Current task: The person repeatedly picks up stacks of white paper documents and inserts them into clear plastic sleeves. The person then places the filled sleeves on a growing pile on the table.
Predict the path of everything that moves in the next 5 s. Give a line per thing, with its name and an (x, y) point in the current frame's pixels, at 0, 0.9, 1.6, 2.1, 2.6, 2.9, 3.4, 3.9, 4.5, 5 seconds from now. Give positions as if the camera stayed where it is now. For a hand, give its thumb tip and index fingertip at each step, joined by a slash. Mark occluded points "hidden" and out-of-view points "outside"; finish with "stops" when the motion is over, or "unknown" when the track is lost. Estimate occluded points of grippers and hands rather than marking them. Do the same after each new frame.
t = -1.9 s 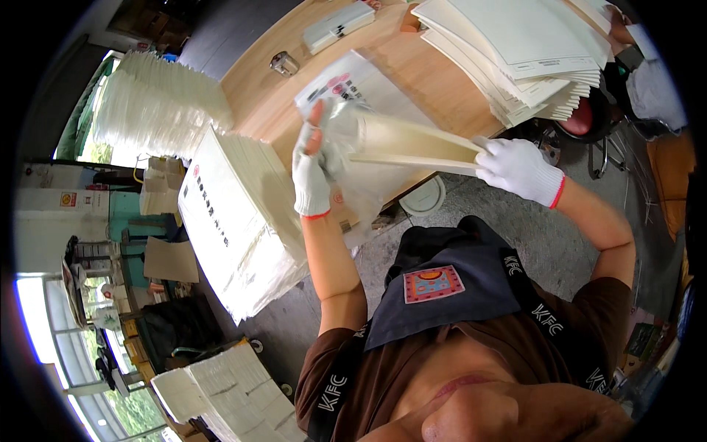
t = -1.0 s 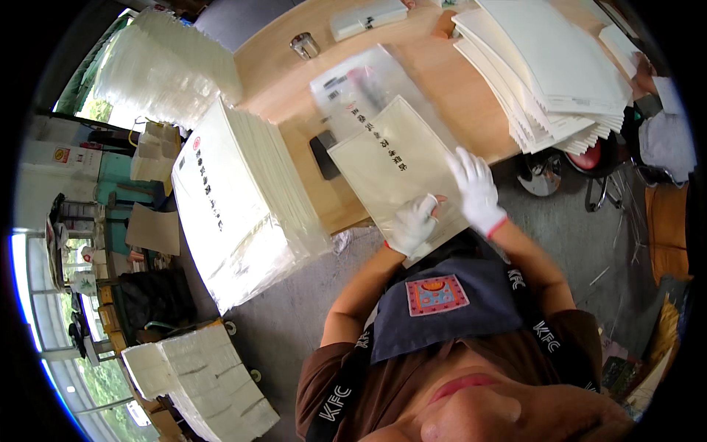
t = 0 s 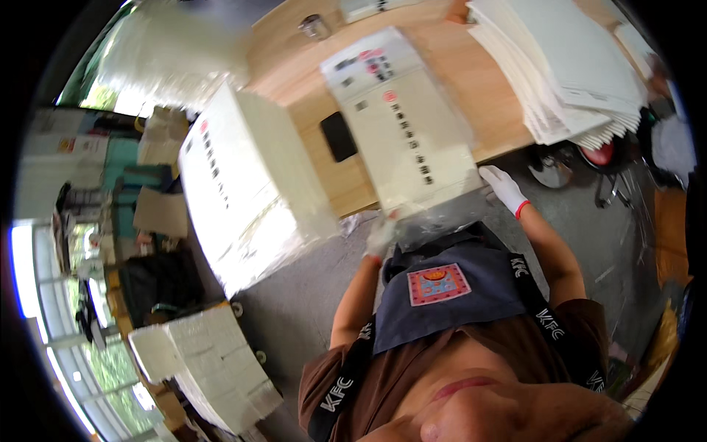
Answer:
white paper document: (411, 144) (247, 170) (247, 170) (247, 170) (247, 170) hidden hidden hidden hidden hidden
clear printed plastic sleeve: (411, 149) (250, 174) (250, 174) (250, 174) (250, 174) hidden hidden hidden hidden hidden
white paper document: (574, 53) (574, 53) (574, 53) (574, 53) (574, 53) (567, 62) (528, 108) (522, 105) (451, 168) (440, 142)
clear printed plastic sleeve: (370, 61) (370, 61) (450, 93) (450, 115) (489, 102) (483, 107) (475, 156) (481, 167) (415, 168) (427, 117)
left hand: (391, 212)/(393, 224) (339, 239)/(332, 231) (440, 134)/(437, 140) (436, 111)/(437, 99) (477, 148)/(484, 137) (488, 124)/(493, 109) (471, 92)/(481, 90) (473, 128)/(469, 100) (465, 210)/(476, 189) (465, 147)/(470, 139)
right hand: (483, 170)/(479, 174) (371, 246)/(378, 239) (451, 143)/(449, 145) (434, 124)/(437, 125) (467, 152)/(465, 141) (565, 105)/(567, 88) (566, 143)/(577, 118) (537, 143)/(538, 128) (481, 178)/(488, 169) (451, 154)/(452, 139)

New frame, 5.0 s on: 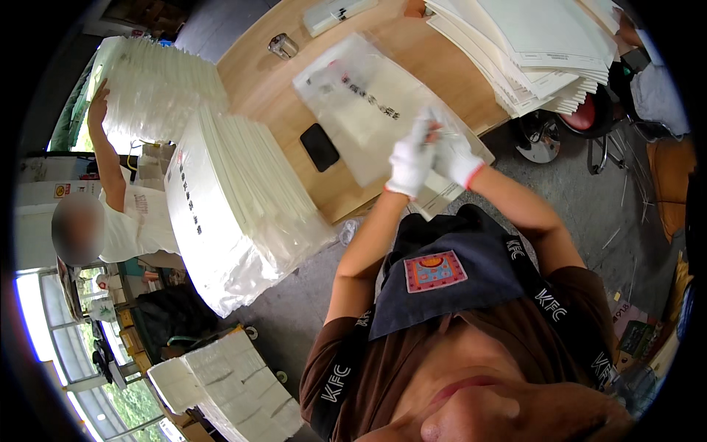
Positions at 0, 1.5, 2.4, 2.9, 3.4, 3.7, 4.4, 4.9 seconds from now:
white paper document: (411, 138) (305, 152) (197, 211) stops
clear printed plastic sleeve: (381, 116) (318, 158) (198, 215) stops
white paper document: (541, 31) (541, 31) (541, 31) (541, 31) (541, 31) (541, 31) (535, 23) (487, 85)
clear printed plastic sleeve: (364, 94) (364, 94) (364, 94) (378, 101) (376, 114) (427, 107) (419, 104) (406, 146)
left hand: (432, 137)/(435, 128) (320, 224)/(311, 227) (388, 213)/(384, 211) (393, 131)/(390, 137) (360, 99)/(359, 92) (462, 165)/(476, 158) (470, 79)/(474, 76) (427, 93)/(423, 84)
right hand: (424, 147)/(421, 133) (400, 173)/(389, 173) (409, 198)/(412, 208) (426, 155)/(425, 163) (426, 141)/(423, 133) (432, 143)/(424, 132) (529, 64)/(526, 50) (534, 107)/(521, 86)

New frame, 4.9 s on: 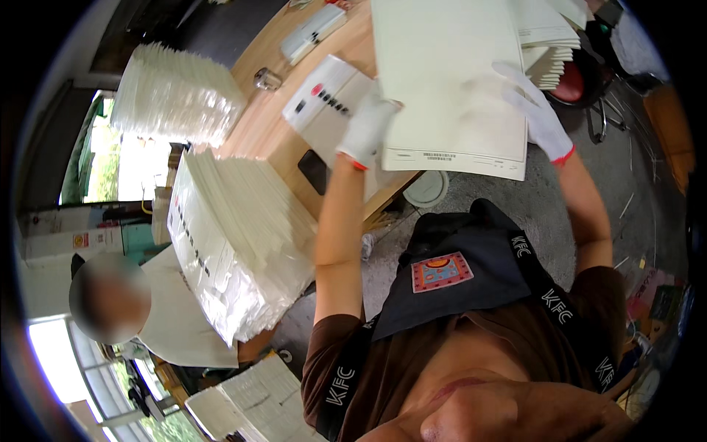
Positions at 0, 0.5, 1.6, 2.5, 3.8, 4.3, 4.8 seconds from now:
white paper document: (451, 83) (403, 104) (317, 173) (384, 154) (331, 163) (298, 188) (300, 186)
clear printed plastic sleeve: (370, 166) (359, 167) (256, 197) (363, 142) (330, 171) (298, 191) (301, 189)
clear printed plastic sleeve: (326, 105) (326, 105) (326, 105) (326, 105) (326, 105) (326, 105) (342, 111)
left hand: (401, 102)/(398, 93) (312, 113)/(315, 88) (386, 197)/(383, 154) (441, 188)/(442, 181) (339, 228)/(336, 225) (332, 215)/(318, 205) (387, 150)/(389, 150)
right hand: (510, 92)/(494, 73) (478, 149)/(471, 128) (412, 172)/(415, 161) (446, 152)/(433, 122) (416, 177)/(411, 180) (390, 228)/(389, 229) (414, 171)/(413, 176)

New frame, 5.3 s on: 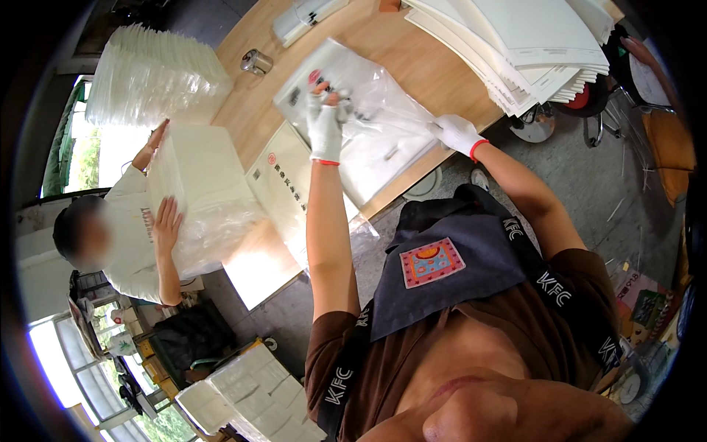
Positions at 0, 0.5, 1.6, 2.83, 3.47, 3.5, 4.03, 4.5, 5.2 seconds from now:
white paper document: (536, 28) (536, 28) (519, 58) (412, 138) (375, 153) (377, 152) (367, 147) (322, 179) (298, 200)
clear printed plastic sleeve: (359, 122) (416, 113) (422, 146) (355, 126) (352, 148) (356, 149) (363, 158) (316, 189) (302, 206)
clear printed plastic sleeve: hidden hidden hidden (314, 78) (314, 78) (314, 78) (314, 78) (314, 78) (355, 115)
left hand: (332, 95)/(330, 86) (456, 142)/(462, 128) (447, 64)/(456, 64) (435, 191)/(444, 181) (387, 205)/(385, 205) (376, 208)/(374, 209) (379, 245)/(372, 246) (332, 234)/(322, 230) (392, 163)/(385, 154)
right hand: (422, 129)/(436, 136) (438, 150)/(431, 141) (494, 144)/(494, 109) (434, 135)/(434, 131) (452, 157)/(461, 154) (451, 159)/(461, 156) (474, 192)/(484, 194) (413, 181)/(406, 182) (394, 206)/(392, 208)

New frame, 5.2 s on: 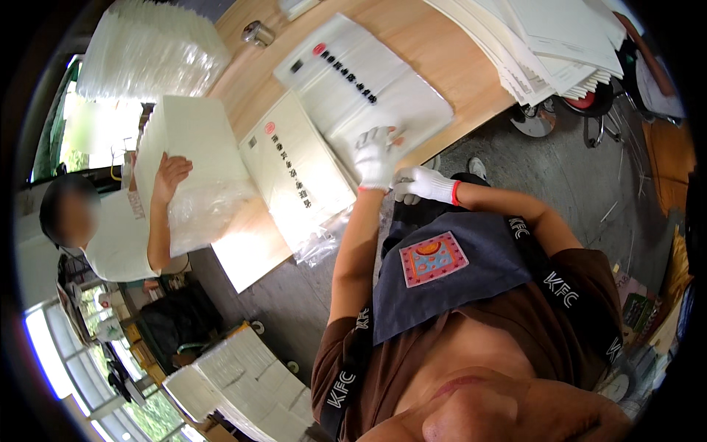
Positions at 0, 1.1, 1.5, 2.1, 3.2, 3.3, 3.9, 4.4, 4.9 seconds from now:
white paper document: (558, 28) (558, 28) (551, 13) (511, 72) (435, 117) (413, 103) (418, 132) (411, 117) (358, 124)
clear printed plastic sleeve: (362, 91) (400, 90) (393, 81) (384, 117) (367, 73) (383, 86) (397, 104) (415, 126) (361, 135)
left hand: (397, 142)/(391, 133) (477, 137)/(488, 123) (465, 71)/(467, 64) (421, 70)/(433, 74) (449, 153)/(464, 140) (466, 125)/(480, 110) (379, 172)/(375, 170) (400, 216)/(393, 214) (336, 202)/(324, 198)
right hand: (397, 187)/(395, 189) (407, 114)/(402, 107) (537, 54)/(535, 36) (566, 106)/(573, 77) (457, 127)/(448, 117) (434, 134)/(435, 125) (464, 119)/(469, 112) (494, 169)/(502, 170) (428, 159)/(418, 156)

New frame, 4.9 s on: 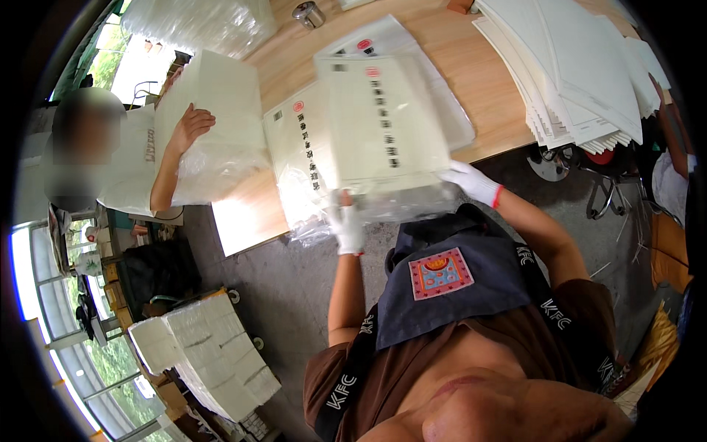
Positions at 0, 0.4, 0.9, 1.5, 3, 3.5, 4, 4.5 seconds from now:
white paper document: (383, 124) (315, 145) stops
clear printed plastic sleeve: (384, 135) (318, 153) (324, 156) stops
white paper document: (585, 61) (585, 61) (585, 61) (585, 61) (581, 74) (483, 99) (443, 121) (440, 135)
clear printed plastic sleeve: (414, 61) (414, 61) (398, 90) (402, 94) (430, 113) (388, 101) (359, 122) (373, 137)
left hand: (344, 193)/(332, 186) (307, 205)/(288, 197) (415, 132)/(412, 132) (429, 92)/(429, 85) (524, 69)/(533, 79) (397, 136)/(402, 133) (382, 179)/(395, 173) (388, 169)/(400, 177)
right hand: (440, 174)/(431, 169) (372, 214)/(372, 212) (434, 170)/(430, 173) (439, 114)/(435, 121) (530, 115)/(532, 100) (628, 115)/(627, 125) (513, 181)/(507, 185) (488, 184)/(485, 189)

